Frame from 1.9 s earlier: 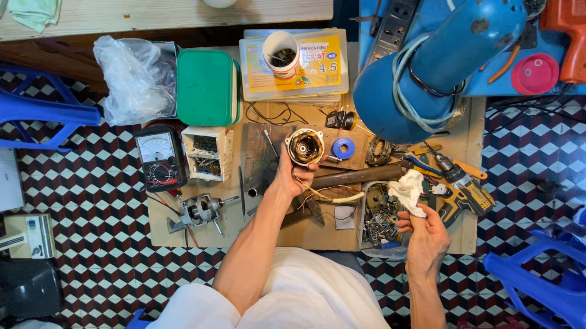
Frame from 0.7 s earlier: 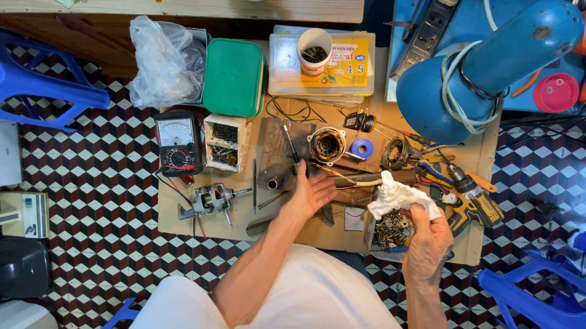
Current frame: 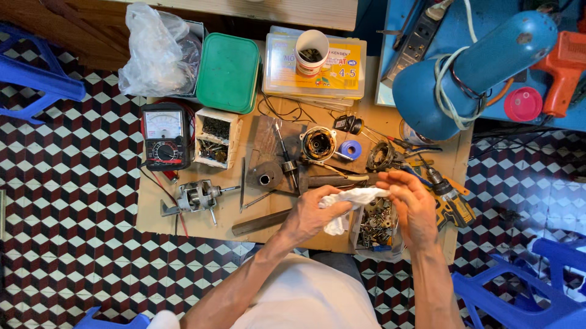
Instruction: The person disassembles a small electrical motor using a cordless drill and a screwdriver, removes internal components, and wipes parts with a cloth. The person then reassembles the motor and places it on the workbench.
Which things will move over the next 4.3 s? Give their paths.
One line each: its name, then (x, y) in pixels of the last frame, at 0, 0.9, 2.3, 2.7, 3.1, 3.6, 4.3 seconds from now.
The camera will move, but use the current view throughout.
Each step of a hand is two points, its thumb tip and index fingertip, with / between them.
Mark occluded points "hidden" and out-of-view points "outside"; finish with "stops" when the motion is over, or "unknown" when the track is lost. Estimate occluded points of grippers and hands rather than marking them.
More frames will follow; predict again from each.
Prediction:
larger white cloth: (350, 202) (306, 216) (334, 204) (344, 214) (356, 241) hidden hidden
small scrap of white cloth: hidden hidden hidden hidden (430, 204) (398, 210) (359, 206)
metal tweezers: hidden hidden (377, 184) (397, 193) (414, 201) (375, 212) hidden
left hand: (347, 205)/(346, 199) (306, 208)/(300, 204) (324, 195)/(330, 194) (345, 206)/(349, 211) (357, 228)/(357, 225) (378, 216)/(384, 195) (355, 193)/(360, 196)
right hand: (394, 188)/(388, 176) (396, 144)/(393, 140) (377, 186)/(376, 171) (356, 200)/(355, 202) (418, 193)/(419, 195) (391, 214)/(389, 207) (369, 219)/(372, 204)

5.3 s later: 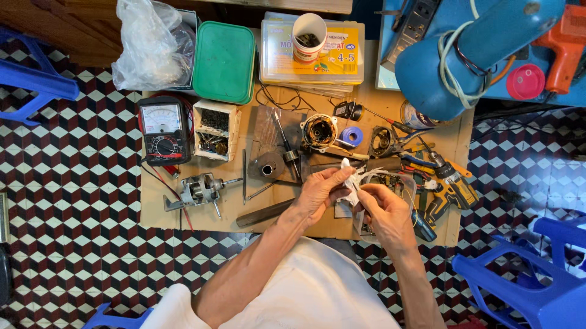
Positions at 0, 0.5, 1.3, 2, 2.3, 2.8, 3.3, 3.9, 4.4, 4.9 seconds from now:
motor stator housing with copper coils and wires: (320, 131) (320, 131) (320, 128) (318, 128) (326, 133) (339, 142) (345, 146) (351, 141) stops
small scrap of white cloth: (351, 181) (330, 131) hidden hidden hidden hidden hidden hidden hidden hidden
left hand: (344, 170)/(351, 172) (321, 147)/(328, 151) (297, 126)/(318, 143) (299, 120)/(326, 125) (311, 121)/(330, 124) (331, 129)/(338, 136) (351, 140)/(336, 139) (364, 141)/(341, 134) (373, 146)/(348, 133) (363, 140)/(343, 136)
right hand: (359, 195)/(358, 190) (353, 147)/(356, 142) (327, 134)/(328, 130) (322, 129)/(329, 127) (340, 144)/(337, 135) (354, 147)/(355, 157) (371, 164)/(368, 167) (377, 168)/(373, 166) (384, 171)/(380, 170) (379, 164)/(373, 167)

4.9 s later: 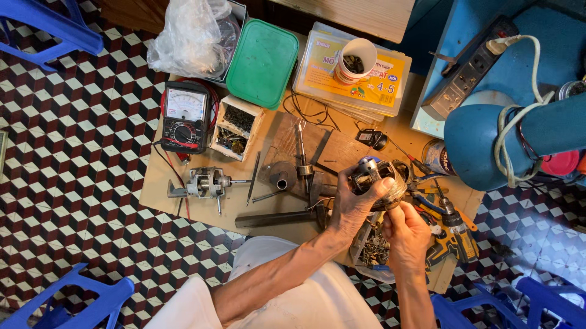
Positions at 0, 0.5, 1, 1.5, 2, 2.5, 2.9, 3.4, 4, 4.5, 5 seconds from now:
motor stator housing with copper coils and wires: (379, 183) (380, 182) (377, 182) (375, 181) (344, 161) (336, 154) (337, 156) (347, 155) (349, 153) (340, 151) (327, 152)
small scrap of white cloth: hidden hidden hidden hidden (365, 177) (391, 169) (370, 162) (348, 161) (350, 156) (365, 150) hidden
metal tweezers: hidden hidden hidden hidden (377, 201) (400, 192) (382, 184) (356, 169) (355, 164) (374, 167) (384, 188)
left hand: (387, 185)/(363, 169) (383, 183)/(361, 172) (379, 181)/(360, 168) (373, 170)/(372, 172) (328, 137)/(343, 147) (307, 141)/(339, 150) (307, 141)/(337, 151) (322, 138)/(344, 149) (325, 136)/(342, 148) (317, 133)/(333, 144) (299, 138)/(325, 147)
right hand: (393, 205)/(386, 206) (384, 211)/(390, 205) (389, 201)/(390, 211) (379, 201)/(376, 201) (389, 221)/(381, 220) (409, 211)/(402, 211) (392, 200)/(386, 201) (363, 172)/(362, 179) (359, 166)/(360, 171) (378, 173)/(379, 178) (406, 201)/(404, 200)

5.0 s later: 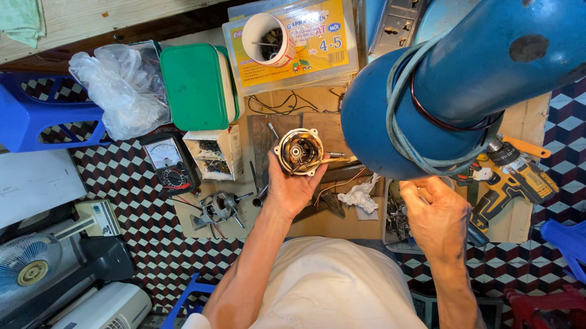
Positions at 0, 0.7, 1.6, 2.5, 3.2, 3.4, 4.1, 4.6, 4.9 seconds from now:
motor stator housing with copper coils and wires: (299, 152) (298, 155) (299, 162) (310, 149) (305, 167) stops
small scrap of white cloth: hidden hidden hidden (386, 164) (362, 196) (350, 215) (343, 227) (338, 236) (353, 257)
metal tweezers: (369, 177) (406, 195) hidden (397, 190) (374, 223) (357, 238) (388, 256) (370, 256) (368, 254)
left hand: (269, 146)/(306, 140) (270, 150)/(306, 143) (274, 152)/(309, 147) (289, 139)/(324, 137) (307, 184)/(338, 188) (331, 211)/(345, 210) (340, 235)/(343, 233) (339, 243)/(345, 240) (340, 259)/(346, 248)
right hand: (406, 183)/(407, 179) (417, 205)/(402, 204) (397, 150)/(401, 146) (404, 206)/(409, 206) (385, 248)/(390, 245) (370, 260)/(375, 257) (369, 277)/(370, 262) (379, 270)/(367, 274) (364, 271)/(362, 271)

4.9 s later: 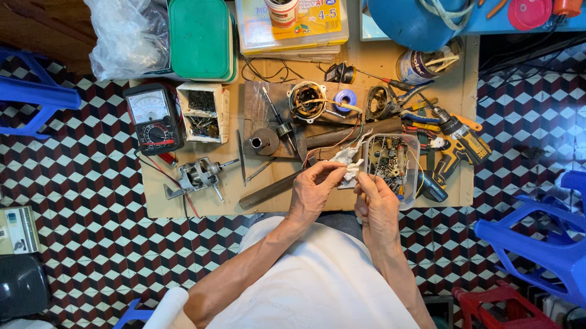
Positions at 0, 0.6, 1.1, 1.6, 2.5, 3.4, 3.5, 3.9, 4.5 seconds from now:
small scrap of white cloth: (353, 170) (351, 170) (344, 168) (346, 170) (345, 169) (333, 153) (333, 153) (330, 152) (333, 160)
metal tweezers: (366, 163) (366, 164) (367, 160) (377, 159) (368, 168) (345, 169) (344, 169) (342, 167) (345, 174)
left hand: (342, 172)/(344, 168) (343, 175)/(344, 168) (328, 161)/(336, 165) (334, 163)/(342, 156) (337, 161)/(339, 162) (324, 154)/(330, 147) (324, 155)/(330, 148) (322, 155)/(327, 147) (325, 163)/(330, 158)
right hand: (364, 178)/(360, 183) (355, 174)/(353, 175) (360, 173)/(358, 174) (364, 172)/(362, 173) (349, 166)/(353, 166) (350, 189)/(349, 180) (347, 188)/(349, 179) (345, 186)/(343, 178) (350, 189)/(350, 187)

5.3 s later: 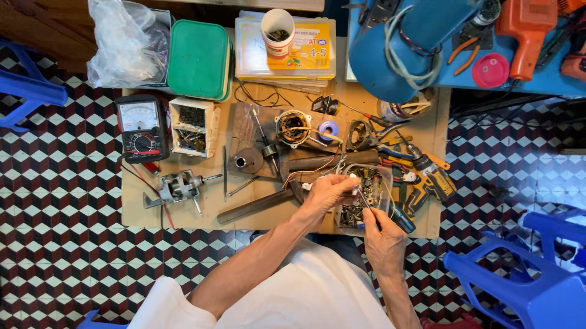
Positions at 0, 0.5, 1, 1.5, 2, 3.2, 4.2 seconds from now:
small scrap of white cloth: (354, 182) (440, 210) (449, 182) (391, 154) (362, 135) (330, 144) (331, 140)
metal tweezers: (364, 200) (447, 227) (457, 200) (400, 173) (375, 151) (347, 151) (342, 150)
round metal motor end cover: (360, 134) (376, 136) (424, 133) (342, 122) (320, 120) (329, 133) (335, 129)
left hand: (354, 181)/(352, 181) (361, 148)/(367, 124) (402, 157)/(400, 109) (336, 130)/(328, 115) (296, 114)/(317, 116) (307, 125)/(325, 127) (321, 126)/(326, 139)
right hand: (367, 212)/(369, 209) (451, 238)/(448, 240) (463, 214)/(454, 215) (406, 187)/(402, 185) (383, 167)/(382, 164) (354, 157)/(360, 165) (352, 153)/(350, 163)

